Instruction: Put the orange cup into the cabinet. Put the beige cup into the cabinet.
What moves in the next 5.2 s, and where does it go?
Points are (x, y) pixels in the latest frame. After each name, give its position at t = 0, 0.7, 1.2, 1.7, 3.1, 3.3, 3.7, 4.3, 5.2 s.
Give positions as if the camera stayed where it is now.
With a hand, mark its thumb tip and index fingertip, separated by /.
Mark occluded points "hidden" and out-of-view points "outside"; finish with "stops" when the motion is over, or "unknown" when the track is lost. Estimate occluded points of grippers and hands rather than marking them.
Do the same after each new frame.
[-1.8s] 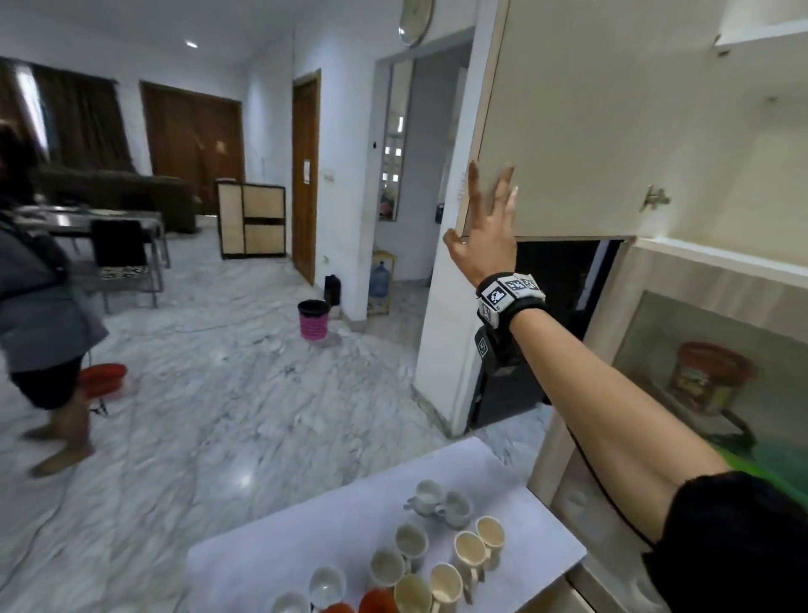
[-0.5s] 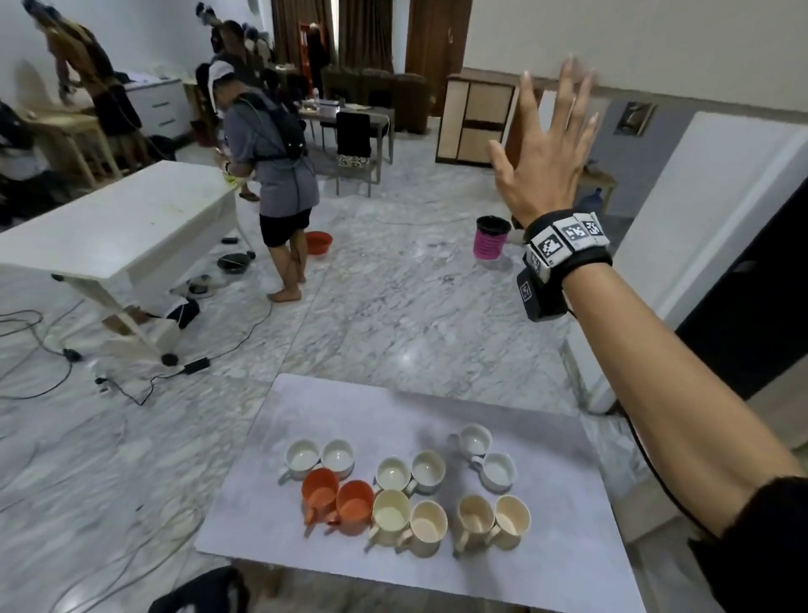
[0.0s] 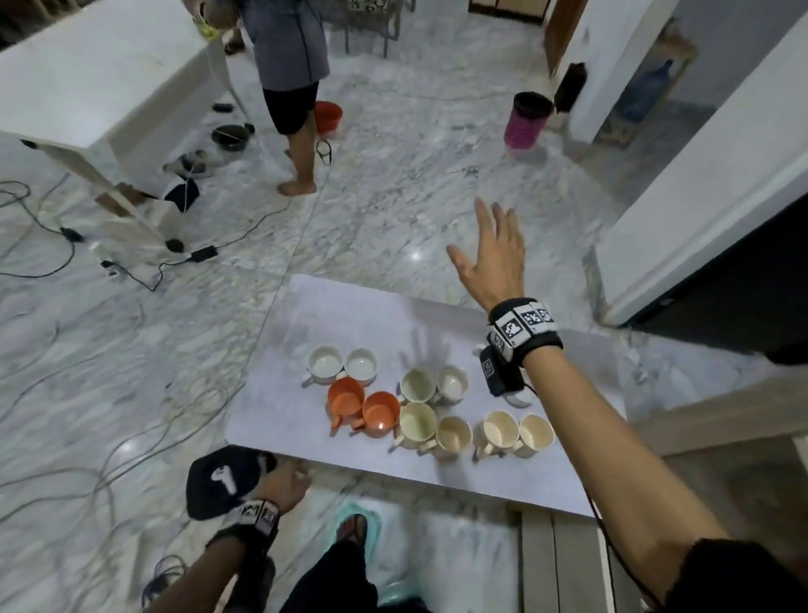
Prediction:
orange mug: (345, 399) (352, 401) (339, 374) (616, 290) hidden outside outside hidden hidden
orange mug: (380, 413) (370, 413) (371, 384) (725, 333) hidden hidden hidden hidden hidden
left hand: (310, 476)/(307, 476) (337, 423)/(352, 398) (337, 402)/(340, 352) (606, 304)/(628, 232) unknown
right hand: (451, 247)/(480, 203) (372, 427)/(370, 386) (364, 404)/(367, 362) (719, 327)/(735, 266) unknown

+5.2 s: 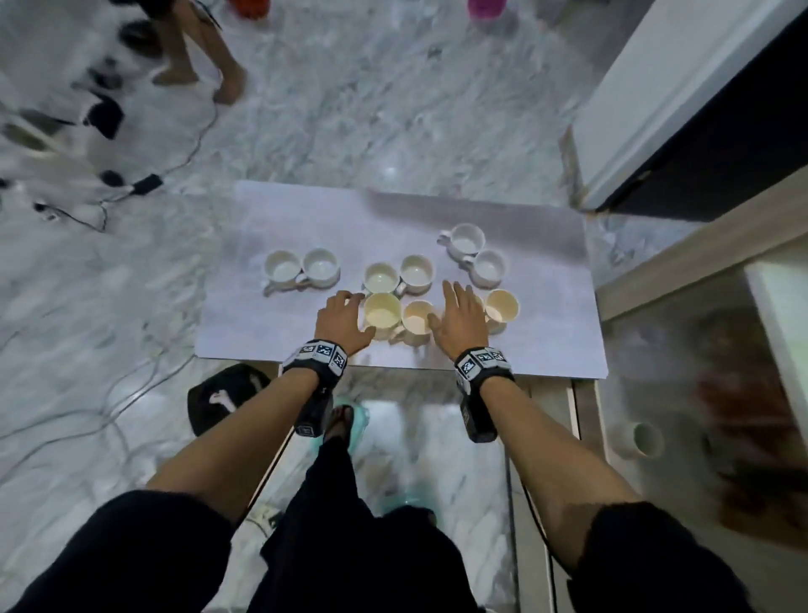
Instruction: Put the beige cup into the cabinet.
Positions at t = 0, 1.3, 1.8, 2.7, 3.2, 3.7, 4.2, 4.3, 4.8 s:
pale yellow ribbed mug: (381, 313) (387, 309) (531, 255) hidden hidden hidden hidden hidden hidden
beige mug: (418, 321) (419, 324) (606, 281) hidden hidden hidden hidden hidden hidden
left hand: (373, 327)/(359, 295) (383, 331)/(393, 296) (543, 269)/(560, 211) unknown
right hand: (434, 315)/(449, 282) (419, 340)/(422, 301) (593, 291)/(615, 233) unknown

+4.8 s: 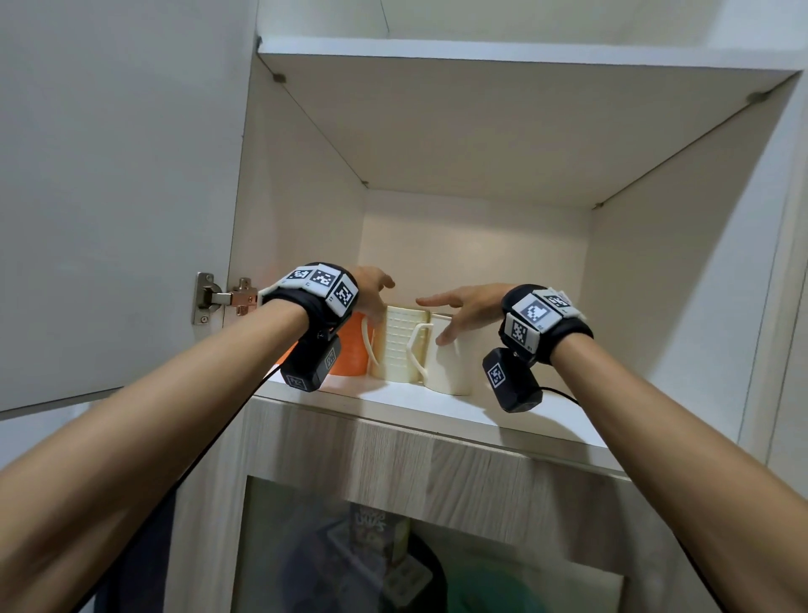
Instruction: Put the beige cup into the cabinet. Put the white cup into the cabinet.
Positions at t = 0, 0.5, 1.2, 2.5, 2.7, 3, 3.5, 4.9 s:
beige mug: (452, 354) (466, 364) stops
beige mug: outside outside outside outside outside outside (317, 373) (549, 377)
beige mug: outside outside outside outside outside outside (429, 370) (590, 380)
left hand: (377, 323)/(390, 282) (392, 319)/(382, 266) unknown
right hand: (437, 342)/(420, 300) (434, 338)/(420, 283) outside outside outside outside (428, 346)/(412, 308) (590, 378)/(593, 321)

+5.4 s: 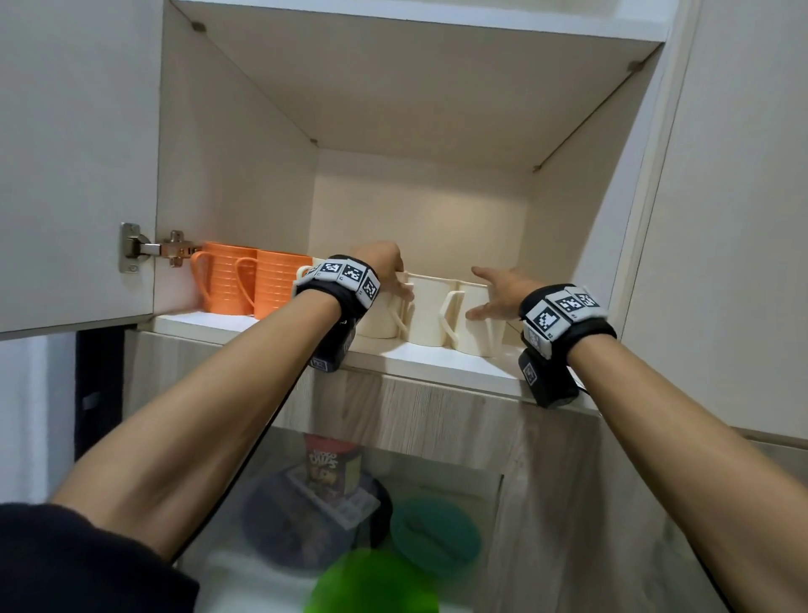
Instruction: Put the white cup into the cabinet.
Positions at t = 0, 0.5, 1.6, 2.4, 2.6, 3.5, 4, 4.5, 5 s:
white cup: hidden hidden hidden hidden hidden outside (181, 319) (211, 278) (214, 292)
white cup: outside outside outside hidden hidden outside (326, 322) (304, 297) (290, 306)
left hand: (413, 296)/(389, 277) (390, 272)/(375, 236) unknown
right hand: (466, 314)/(475, 268) (422, 281)/(437, 232) unknown

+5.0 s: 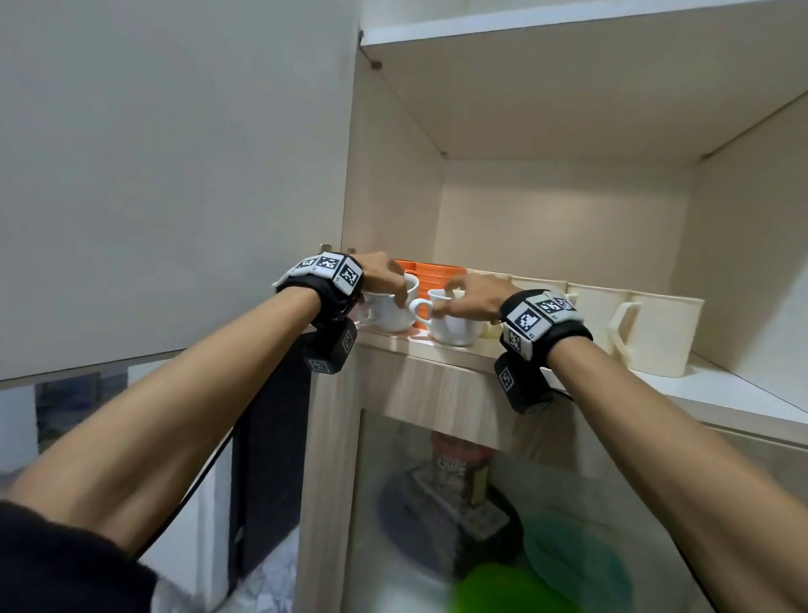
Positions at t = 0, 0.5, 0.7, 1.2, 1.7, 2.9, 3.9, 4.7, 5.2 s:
white cup: (391, 305) (397, 310) (395, 309) (385, 309) (381, 307) (362, 295) stops
white cup: (452, 317) (451, 318) (447, 316) (434, 314) (430, 313) (444, 325) stops
left hand: (407, 305)/(405, 291) (403, 307)/(404, 290) (386, 303)/(390, 285) (388, 307)/(386, 288) (380, 299)/(382, 282) outside unknown
right hand: (426, 307)/(447, 299) (445, 332)/(452, 286) (444, 331)/(448, 282) (424, 328)/(430, 279) (420, 316)/(429, 277) outside/(282, 536) unknown

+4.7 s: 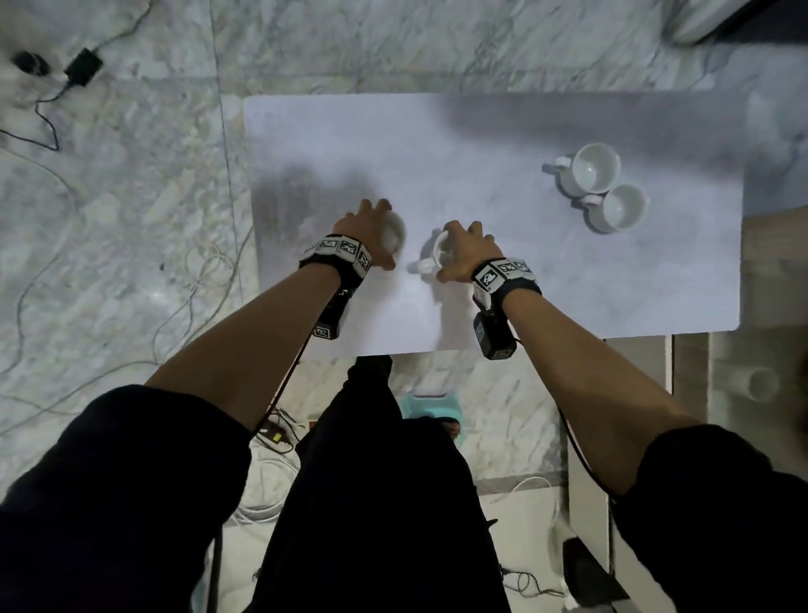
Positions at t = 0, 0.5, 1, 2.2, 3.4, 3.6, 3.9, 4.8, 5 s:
white cup: (389, 233) (733, 220) hidden hidden hidden hidden hidden hidden hidden
white cup: (444, 253) outside hidden hidden hidden hidden hidden hidden hidden
left hand: (392, 270)/(386, 215) (697, 279)/(746, 183) unknown
right hand: (437, 279)/(446, 235) (776, 318)/outside unknown

